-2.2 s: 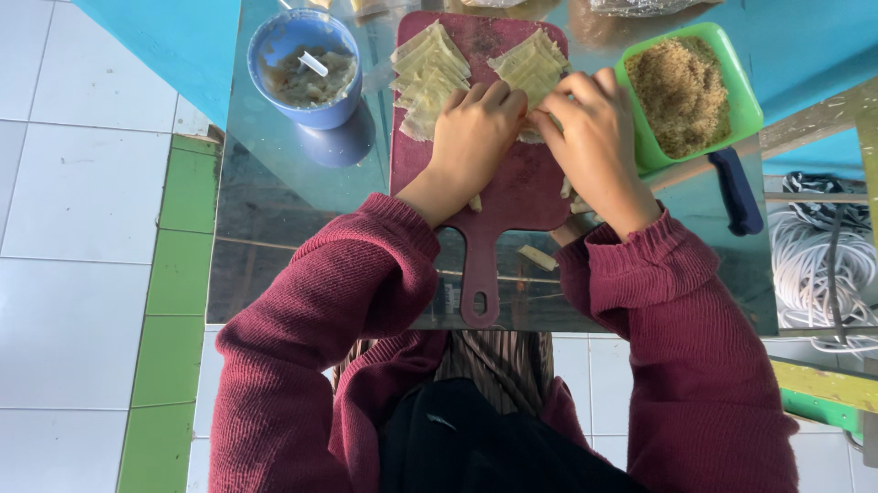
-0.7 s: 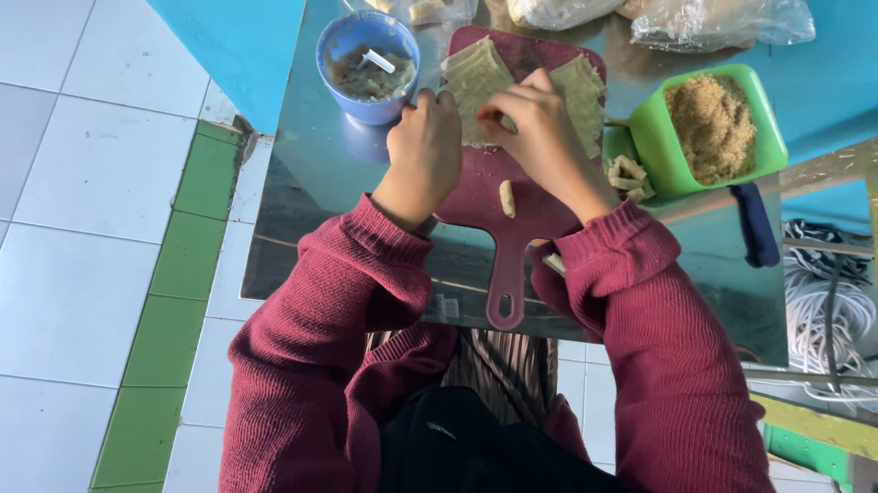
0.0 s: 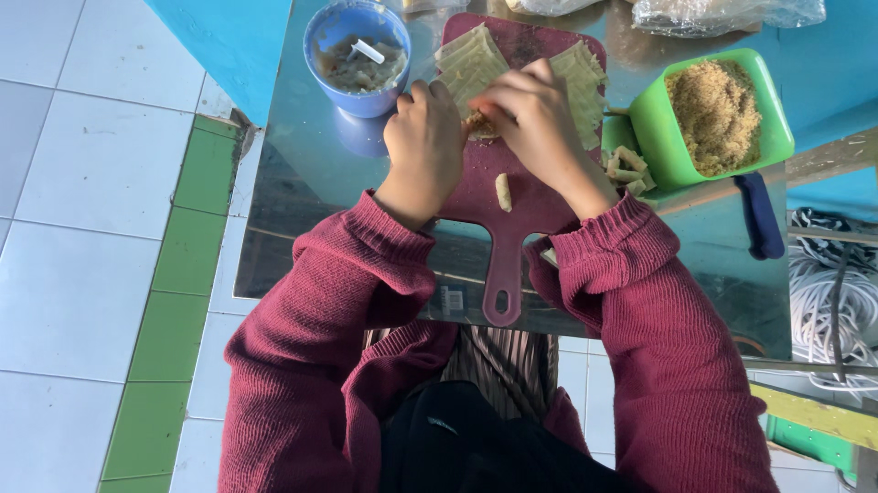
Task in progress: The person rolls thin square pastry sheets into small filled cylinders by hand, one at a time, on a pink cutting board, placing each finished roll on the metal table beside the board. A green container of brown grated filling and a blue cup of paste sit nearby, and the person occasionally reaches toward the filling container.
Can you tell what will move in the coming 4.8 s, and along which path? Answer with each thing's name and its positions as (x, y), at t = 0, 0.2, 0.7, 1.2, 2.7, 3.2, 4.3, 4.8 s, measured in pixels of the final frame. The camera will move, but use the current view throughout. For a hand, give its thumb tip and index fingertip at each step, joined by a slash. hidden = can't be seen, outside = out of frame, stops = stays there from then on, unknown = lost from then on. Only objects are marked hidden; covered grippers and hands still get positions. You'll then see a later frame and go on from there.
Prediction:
left hand: (466, 130)/(435, 102) (462, 128)/(431, 102) (461, 132)/(427, 106) (450, 121)/(438, 95) (479, 123)/(463, 108) (480, 122)/(467, 99) (478, 118)/(466, 103) (474, 117)/(463, 108)
right hand: (481, 107)/(476, 100) (478, 117)/(474, 109) (480, 111)/(488, 109) (490, 115)/(497, 111) (495, 108)/(495, 103) (488, 123)/(491, 112) (507, 117)/(493, 112) (485, 136)/(483, 121)

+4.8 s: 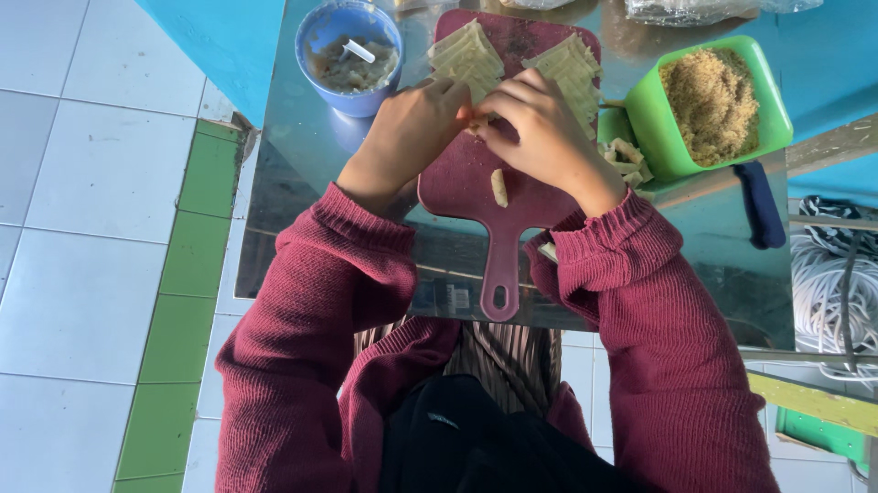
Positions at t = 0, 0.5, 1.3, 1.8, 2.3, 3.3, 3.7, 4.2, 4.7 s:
small filled pastry sheet roll: (475, 125) (474, 112) (474, 109) (470, 110) (470, 110) (475, 109) (475, 110) (478, 105) (481, 97)
left hand: (471, 113)/(460, 105) (471, 104)/(462, 89) (471, 93)/(467, 91) (463, 101)/(466, 96) (457, 106)/(467, 96) (473, 101)/(464, 87) (461, 94)/(461, 92) (458, 95)/(460, 91) (458, 98)/(469, 76)
right hand: (483, 131)/(480, 117) (480, 112)/(482, 102) (482, 105)/(487, 98) (479, 113)/(487, 100) (477, 109)/(485, 101) (481, 106)/(487, 96) (483, 98)/(484, 95) (486, 95)/(486, 91) (498, 92)/(488, 77)

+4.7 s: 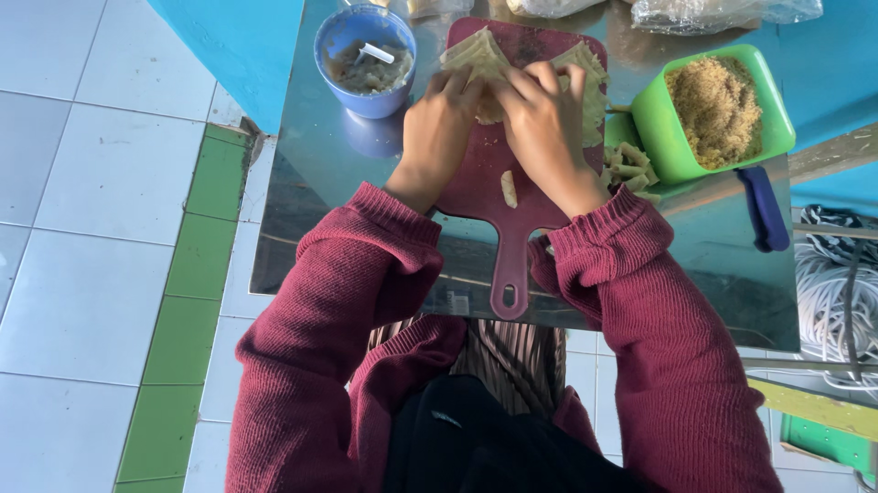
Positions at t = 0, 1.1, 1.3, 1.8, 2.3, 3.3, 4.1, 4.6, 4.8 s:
small filled pastry sheet roll: (490, 103) (586, 188) stops
small filled pastry sheet roll: hidden (562, 122) (562, 122) (556, 125) (552, 129) (553, 128) (556, 129) (550, 136) (553, 138)
left hand: (465, 104)/(477, 82) (477, 114)/(484, 102) (514, 117)/(516, 107) (520, 122)/(511, 108) (520, 119)/(516, 105) (521, 119)/(517, 107) (540, 128)/(541, 120) (531, 139)/(539, 121) (534, 137)/(538, 129)
right hand: (505, 98)/(496, 83) (606, 108)/(602, 103) (594, 143)/(605, 139) (584, 130)/(598, 124) (572, 132)/(589, 126) (568, 130)/(572, 108) (574, 128)/(574, 104) (557, 141)/(559, 132) (556, 142)/(560, 133)

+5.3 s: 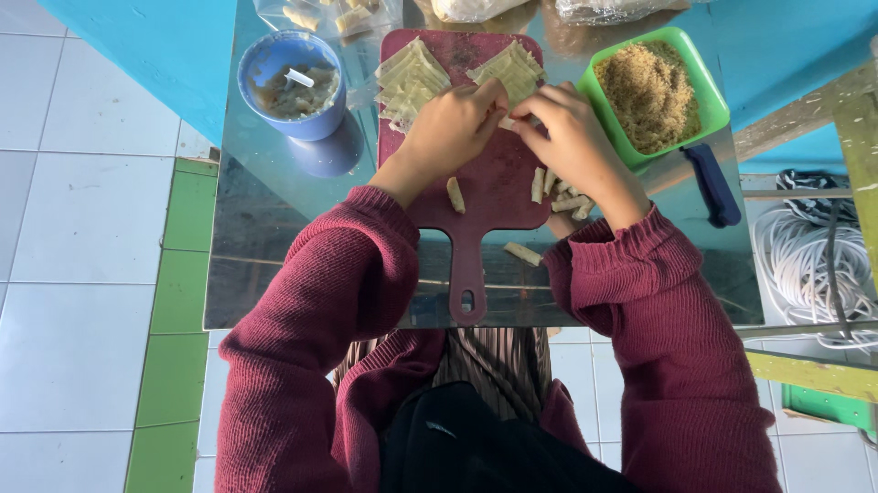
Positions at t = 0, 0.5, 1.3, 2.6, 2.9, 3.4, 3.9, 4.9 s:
small filled pastry sheet roll: (509, 120) (511, 119) (502, 116) (506, 128) (508, 132) (511, 135) (512, 139) (512, 122)
left hand: (502, 111)/(494, 104) (504, 110)/(501, 104) (469, 109)/(494, 92) (472, 117)/(482, 107) (489, 129)/(494, 117) (486, 137)/(502, 118) (499, 147)/(510, 127) (507, 118)/(496, 111)
right hand: (514, 130)/(518, 115) (519, 117)/(522, 108) (517, 135)/(521, 122) (518, 157)/(525, 142) (523, 151)/(527, 138) (533, 133)/(525, 122) (528, 135)/(524, 126) (516, 118)/(522, 108)

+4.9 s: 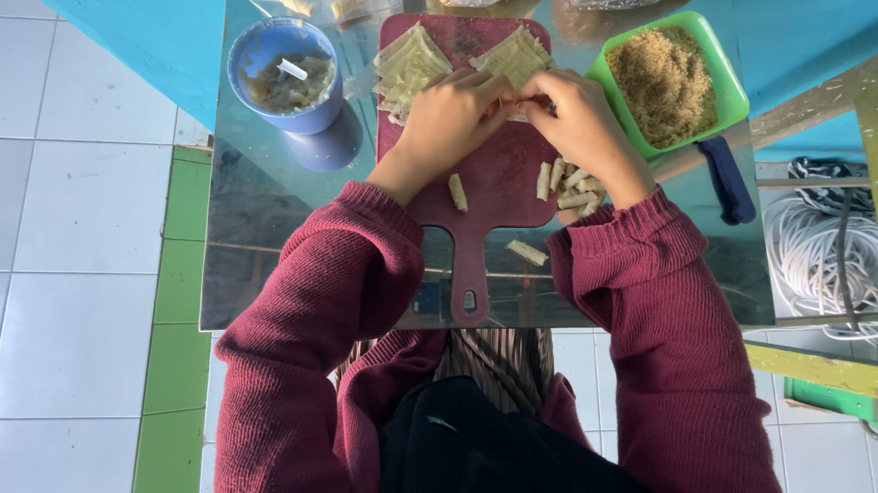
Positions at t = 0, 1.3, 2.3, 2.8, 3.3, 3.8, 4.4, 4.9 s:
right hand: (522, 106)/(527, 96) (513, 122)/(524, 109) (527, 124)/(529, 109) (529, 108)/(530, 100) (528, 111)/(526, 108) (533, 105)/(528, 98) (532, 114)/(529, 100) (522, 108)/(526, 100)

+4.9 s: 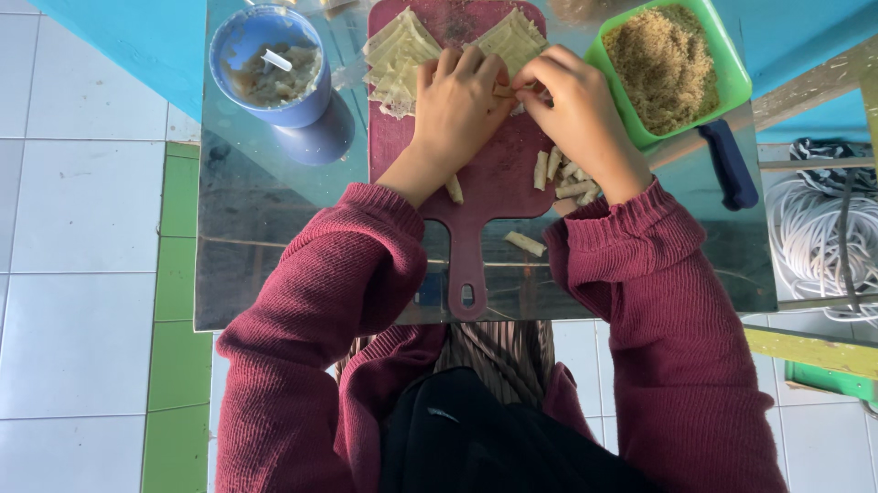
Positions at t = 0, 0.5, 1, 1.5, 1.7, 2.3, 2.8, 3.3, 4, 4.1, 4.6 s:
small filled pastry sheet roll: (516, 96) (514, 93) (517, 91) (519, 83) (521, 66) (535, 25) (526, 175) stops
left hand: (511, 97)/(499, 77) (507, 89)/(497, 76) (502, 91)/(501, 65) (494, 105)/(505, 77) (494, 112)/(503, 104) (499, 114)/(509, 101) (485, 111)/(508, 97) (476, 96)/(490, 85) (496, 96)/(480, 66) (501, 98)/(481, 66) (506, 100)/(478, 58)
right hand: (518, 95)/(522, 86) (526, 87)/(524, 81) (532, 87)/(523, 80) (540, 95)/(522, 68) (543, 79)/(526, 55) (538, 36)/(543, 24) (680, 50)/(669, 49) (662, 79)/(665, 87) (527, 75)/(530, 74) (515, 92)/(516, 81) (519, 85)/(522, 84)

